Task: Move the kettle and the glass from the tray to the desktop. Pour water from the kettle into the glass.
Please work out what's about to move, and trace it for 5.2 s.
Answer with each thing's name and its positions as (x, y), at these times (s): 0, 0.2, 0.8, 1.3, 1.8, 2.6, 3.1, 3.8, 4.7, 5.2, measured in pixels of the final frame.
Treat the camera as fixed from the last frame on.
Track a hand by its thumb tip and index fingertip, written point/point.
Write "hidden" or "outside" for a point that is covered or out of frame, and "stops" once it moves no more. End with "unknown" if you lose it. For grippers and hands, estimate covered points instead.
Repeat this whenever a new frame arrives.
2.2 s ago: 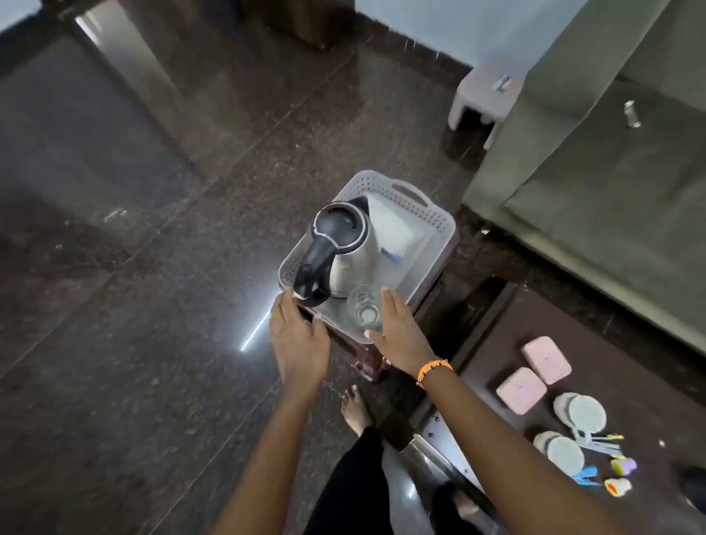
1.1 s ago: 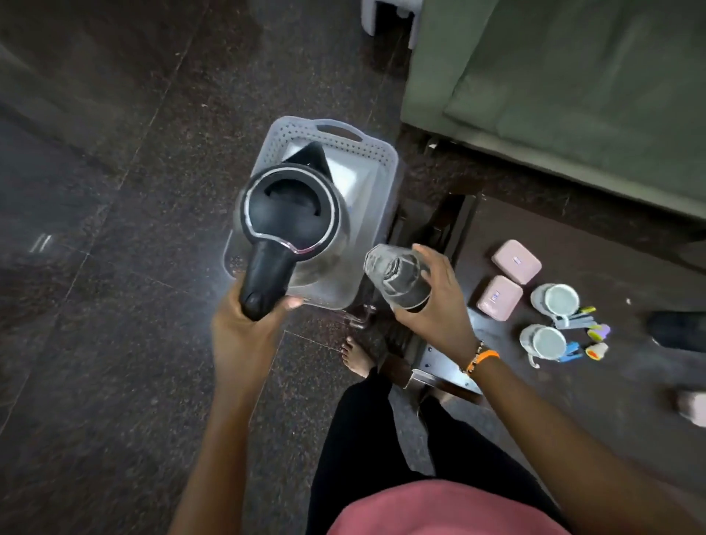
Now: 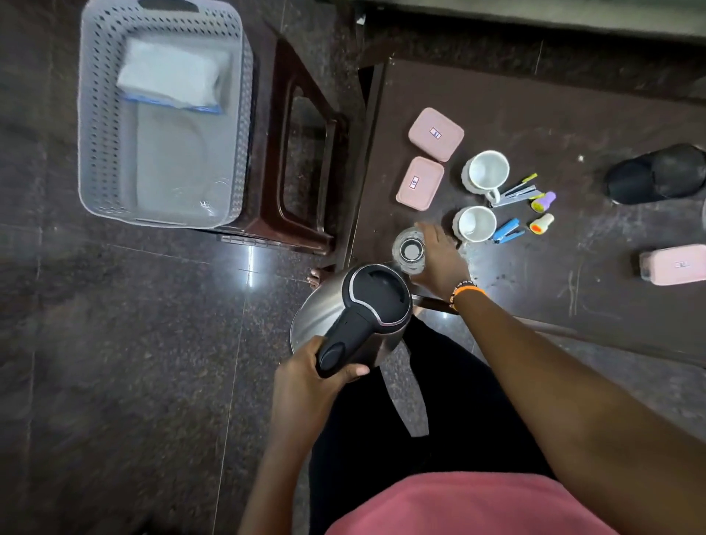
steel electric kettle: (355, 317) (366, 315) (379, 311) (389, 306) (398, 298) (388, 298) (385, 299) (379, 300) stops
left hand: (367, 363)/(337, 357) (381, 355)/(351, 352) (377, 324)/(367, 345) (392, 308)/(380, 337) (399, 304)/(390, 333) (395, 299)/(378, 324) (404, 314)/(376, 324) (404, 316)/(374, 320) (399, 315)/(369, 317) (395, 311)/(367, 315)
right hand: (407, 273)/(416, 226) (410, 274)/(414, 221) (427, 272)/(423, 224) stops

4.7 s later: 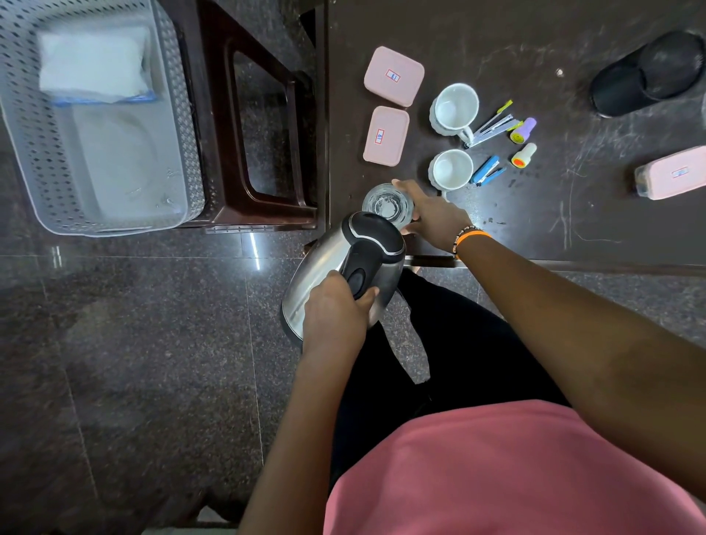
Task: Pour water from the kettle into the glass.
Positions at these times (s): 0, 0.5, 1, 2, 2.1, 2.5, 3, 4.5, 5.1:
left hand: (375, 283)/(346, 290) (369, 280)/(343, 288) (366, 276)/(341, 285) (372, 272)/(344, 280) (374, 272)/(346, 280) (375, 272)/(346, 281) (377, 271)/(348, 277) (382, 270)/(353, 277) (383, 269)/(356, 276)

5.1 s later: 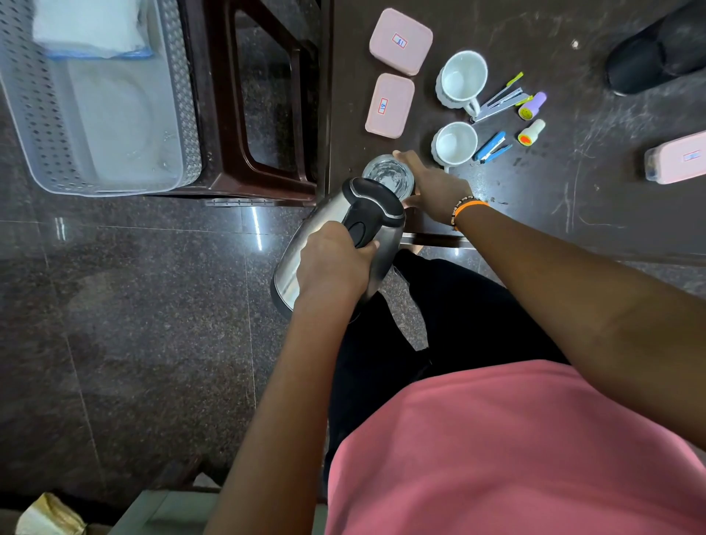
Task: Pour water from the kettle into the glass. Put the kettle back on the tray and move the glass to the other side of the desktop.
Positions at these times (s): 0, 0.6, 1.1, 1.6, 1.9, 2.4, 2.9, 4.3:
steel electric kettle: (341, 239) (341, 238) (350, 233) (331, 229) (263, 204) (55, 81) (98, 93) (91, 117)
clear drinking glass: (388, 176) (388, 176) (388, 176) (380, 181) hidden hidden hidden (440, 160)
left hand: (377, 237)/(350, 244) (373, 237)/(345, 243) (358, 255)/(329, 266) (308, 286)/(282, 289) (188, 283)/(172, 279) outside (14, 145)/outside (403, 176)/(412, 172)
right hand: (403, 204)/(398, 157) (400, 204)/(396, 156) (402, 204)/(396, 154) (394, 196)/(376, 139) (278, 165)/(262, 137) (174, 136)/(169, 118) (176, 140)/(171, 121) (443, 191)/(438, 126)

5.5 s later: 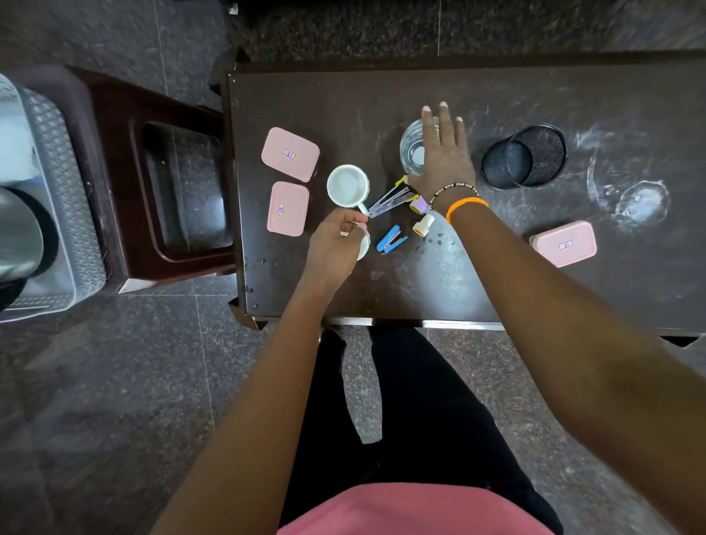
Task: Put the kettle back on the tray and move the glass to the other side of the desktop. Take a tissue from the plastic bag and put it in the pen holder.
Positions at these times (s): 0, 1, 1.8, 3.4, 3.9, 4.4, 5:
clear plastic bag with blue zip: (15, 141) (15, 141) outside (299, 252) (295, 270) (355, 262) (355, 277)
left hand: (359, 224)/(368, 219) (2, 290)/outside outside (288, 306)/(284, 297) (328, 342)/(327, 326) (314, 330)/(306, 312) (287, 314)/(288, 318)
right hand: (408, 178)/(429, 111) (16, 230)/(7, 218) outside (306, 268)/(300, 240) unknown

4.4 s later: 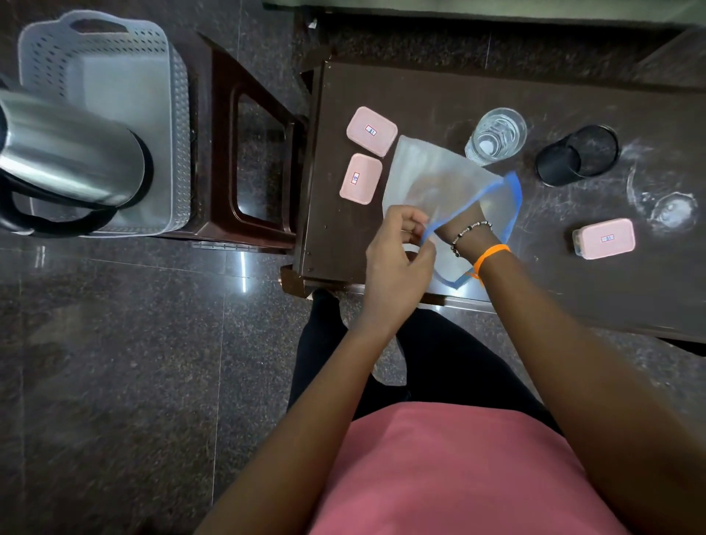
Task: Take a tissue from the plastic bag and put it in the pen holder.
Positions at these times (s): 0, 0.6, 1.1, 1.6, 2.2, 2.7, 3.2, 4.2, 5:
clear plastic bag with blue zip: (452, 201) (448, 216) (446, 205) (456, 211) (415, 178) (400, 167) (430, 200) (492, 213) (478, 218)
white tissue: hidden hidden (411, 226) (432, 218) (464, 218) (457, 236) (444, 209) (600, 152) (548, 145)
left hand: (426, 239)/(425, 221) (404, 224)/(414, 220) (380, 229)/(406, 216) (398, 222)/(423, 204) (383, 209)/(398, 194) (436, 187)/(423, 179) (450, 205)/(453, 204) (475, 213)/(488, 195) (494, 212)/(497, 191)
right hand: (407, 219)/(413, 214) (423, 217)/(413, 212) (414, 235)/(419, 231) (455, 215)/(433, 199) (479, 184)/(469, 159) (466, 200)/(460, 182) (449, 193)/(453, 165) (638, 141)/(628, 133) (465, 251)/(476, 223)

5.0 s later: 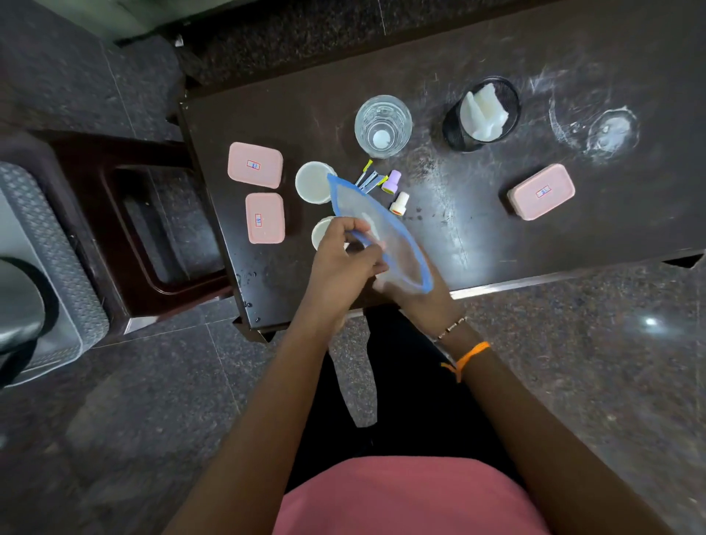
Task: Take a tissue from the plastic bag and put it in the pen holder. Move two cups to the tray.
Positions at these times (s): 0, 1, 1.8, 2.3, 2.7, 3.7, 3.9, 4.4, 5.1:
clear plastic bag with blue zip: (382, 237) (424, 226) stops
black mesh pen holder: (481, 115) (482, 116) (443, 119) (450, 120) stops
white cup: (316, 182) (316, 182) (316, 182) (316, 182) (315, 183) (201, 248) (43, 291) outside outside
white cup: (323, 233) (323, 233) (323, 233) (323, 233) (323, 233) (164, 318) (29, 359) (17, 340) (11, 344)
left hand: (380, 245)/(373, 223) (407, 212)/(418, 210) (380, 167)/(371, 134) (316, 258)/(326, 256) (318, 272)/(324, 262) (195, 340)/(198, 339) (74, 373)/(77, 367) (38, 364)/(49, 347) (68, 345)/(79, 335)
right hand: (370, 290)/(380, 246) (498, 128)/(514, 123) (459, 143)/(451, 146) (376, 228)/(363, 219) (334, 207)/(337, 200) (230, 254)/(244, 268) (97, 286)/(88, 305) (12, 291)/outside (100, 281)/(85, 294)

